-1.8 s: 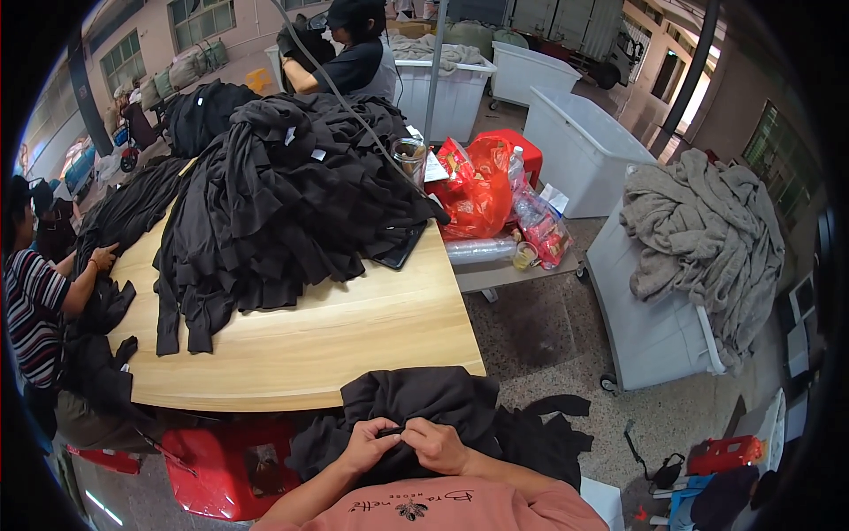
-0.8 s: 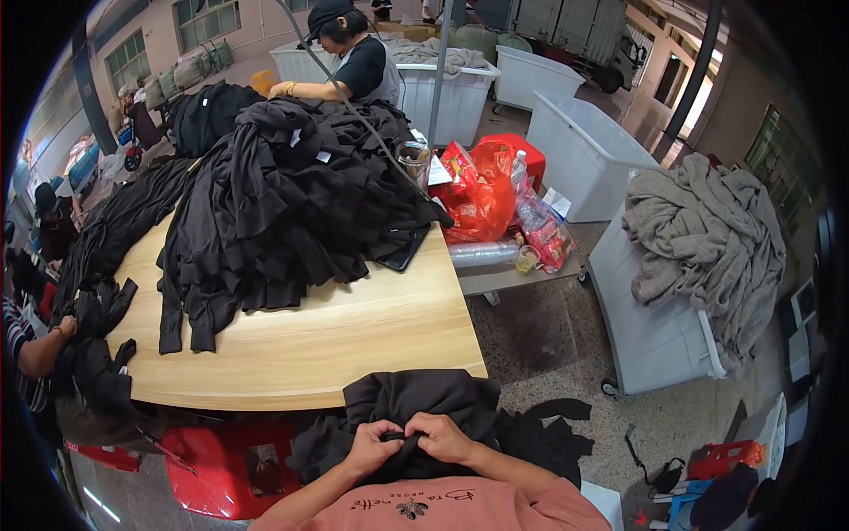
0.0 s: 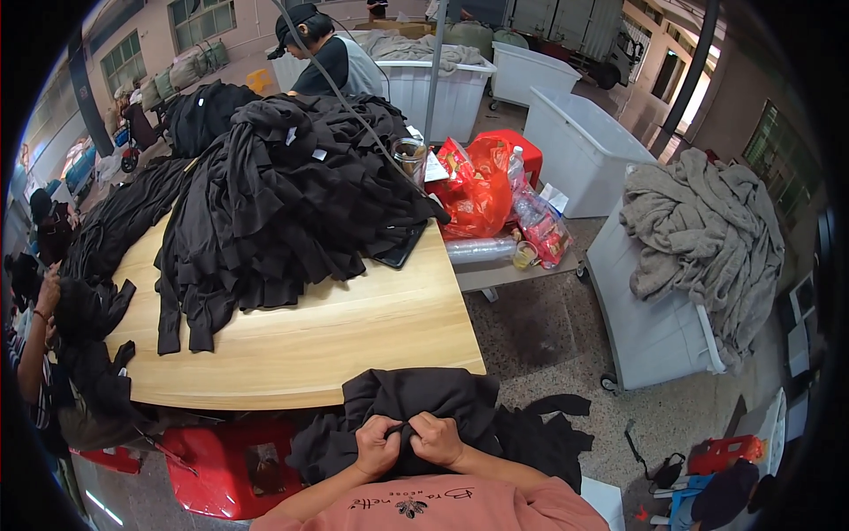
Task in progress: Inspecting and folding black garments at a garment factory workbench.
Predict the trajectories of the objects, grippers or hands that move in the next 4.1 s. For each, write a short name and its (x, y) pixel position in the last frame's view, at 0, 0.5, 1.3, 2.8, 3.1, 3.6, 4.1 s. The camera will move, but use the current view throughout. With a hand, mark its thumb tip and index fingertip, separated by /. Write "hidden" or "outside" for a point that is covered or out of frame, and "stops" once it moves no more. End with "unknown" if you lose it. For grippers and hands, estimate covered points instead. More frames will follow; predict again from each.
left hand: (394, 430)/(398, 425) (396, 427)/(400, 422) (370, 436)/(367, 430) (392, 453)/(392, 443) (401, 444)/(400, 437) (410, 439)/(411, 435) (396, 443)/(399, 441)
right hand: (416, 433)/(414, 427) (413, 429)/(416, 424) (391, 440)/(387, 435) (419, 440)/(404, 438) (418, 441)/(405, 437) (416, 443)/(401, 438) (412, 448)/(402, 446)

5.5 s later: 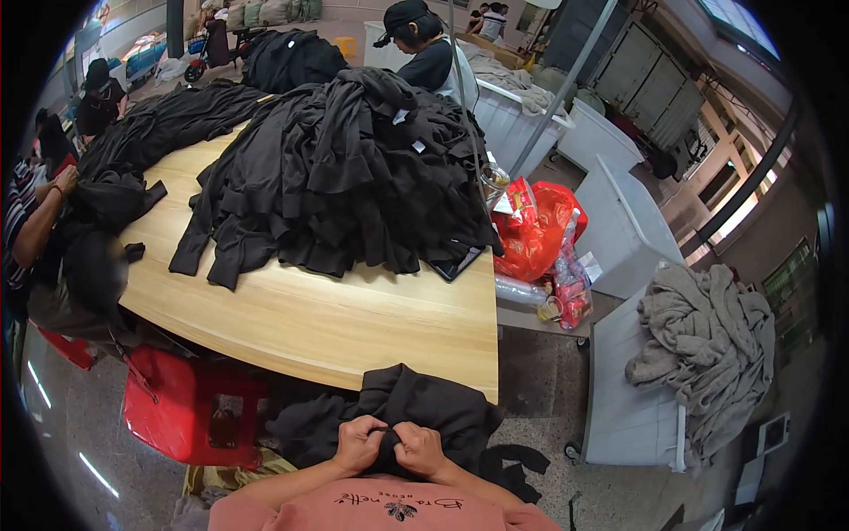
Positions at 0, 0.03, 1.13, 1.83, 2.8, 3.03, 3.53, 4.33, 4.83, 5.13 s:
black garment: (424, 412) (425, 412) (401, 420) stops
left hand: (381, 430)/(383, 426) (381, 429)/(383, 425) (374, 429)/(373, 427) (364, 425)/(363, 426) (381, 443)/(381, 445) (382, 439)/(380, 443) (379, 452)/(380, 446) (382, 448)/(380, 444) (378, 443)/(379, 439) (375, 441)/(376, 437)
right hand: (399, 442)/(397, 435) (399, 441)/(398, 434) (418, 432)/(407, 416) (389, 445)/(382, 440) (396, 452)/(387, 442) (396, 455)/(388, 445) (397, 450)/(385, 444) (403, 448)/(389, 444) (403, 444)/(392, 435) (398, 444)/(392, 436)

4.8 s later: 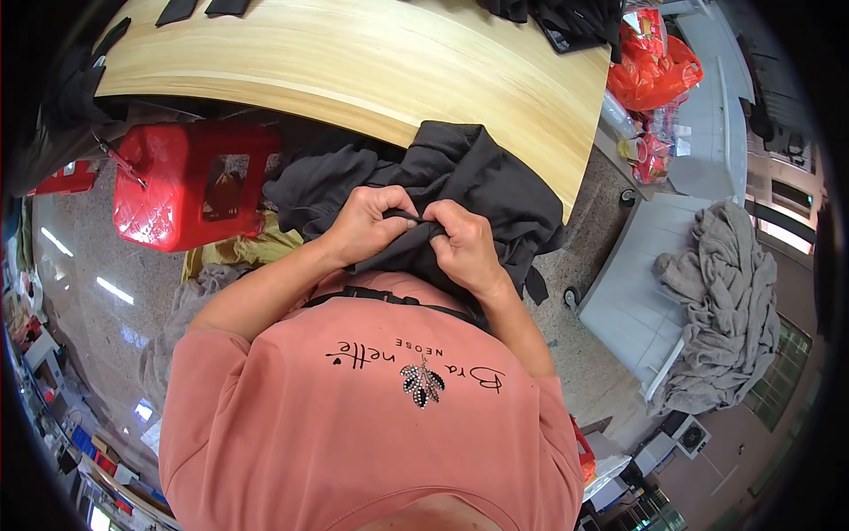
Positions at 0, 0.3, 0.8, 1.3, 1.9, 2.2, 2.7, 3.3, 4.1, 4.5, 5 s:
black garment: (464, 202) (464, 204) (465, 207) (551, 291) (595, 446) (529, 416) (483, 366) (486, 343) hidden hidden hidden
black garment: hidden hidden hidden (430, 225) (430, 225) (430, 225) (430, 225) (430, 225) (404, 234) stops
left hand: (409, 224)/(411, 219) (406, 219)/(409, 214) (418, 242)/(423, 236) (546, 419)/(569, 413) outside/(530, 526) (530, 407)/(538, 409) (528, 334)/(539, 327) (347, 201)/(342, 162) (374, 210)/(362, 229) (302, 180)/(307, 163) (335, 228)/(364, 200)
right hand: (441, 232)/(432, 217) (434, 232)/(432, 218) (449, 247)/(451, 231) (422, 295)/(431, 270) (613, 446)/(628, 456) (537, 417)/(555, 420) (455, 353)/(443, 350) (509, 279)/(528, 266) (473, 278)/(505, 230) (480, 299)/(483, 282) (412, 280)/(413, 262)

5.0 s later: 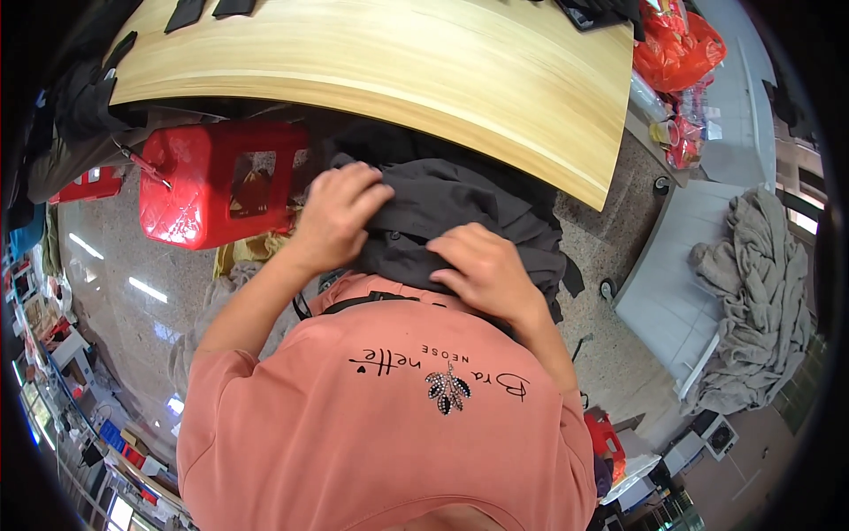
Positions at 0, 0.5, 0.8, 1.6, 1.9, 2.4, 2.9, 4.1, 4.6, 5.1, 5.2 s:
black garment: (431, 223) (444, 235) (445, 223) (453, 230) (454, 225) (454, 227) (454, 225) (443, 218) (431, 212) stops
left hand: (358, 220)/(387, 190) (430, 224)/(430, 216) (443, 183)/(428, 189) (403, 216)/(404, 209) (396, 210)/(403, 201) (408, 216)/(414, 215) (410, 210)/(413, 205) (428, 195)/(434, 191) (401, 174)/(402, 168) (398, 190)/(398, 183) (403, 203)/(404, 194)
right hand: (440, 272)/(440, 253) (462, 291)/(461, 284) (464, 267)/(458, 257) (429, 218)/(420, 212) (423, 228)/(414, 226) (421, 232)/(414, 226) (428, 216)/(423, 207) (441, 201)/(450, 210) (449, 190)/(458, 197) stops

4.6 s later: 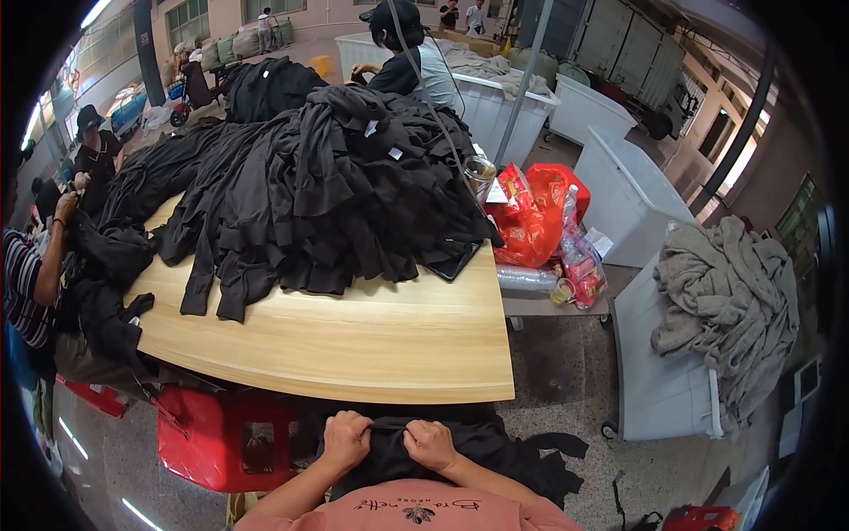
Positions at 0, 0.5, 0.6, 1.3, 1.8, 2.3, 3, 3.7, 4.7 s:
left hand: (371, 431)/(370, 427) (372, 442)/(370, 437) (379, 450)/(378, 444) (371, 434)/(368, 432) (378, 434)/(373, 431) (374, 450)/(379, 444) (375, 444)/(378, 442) (380, 448)/(382, 444) (385, 435)/(386, 432)
right hand: (406, 432)/(414, 435) (407, 431)/(415, 433) (408, 430)/(416, 433) (394, 453)/(387, 448) (388, 463)/(383, 463) (382, 455)/(382, 456) (385, 452)/(381, 450) (388, 448)/(388, 443) (397, 437)/(402, 438)

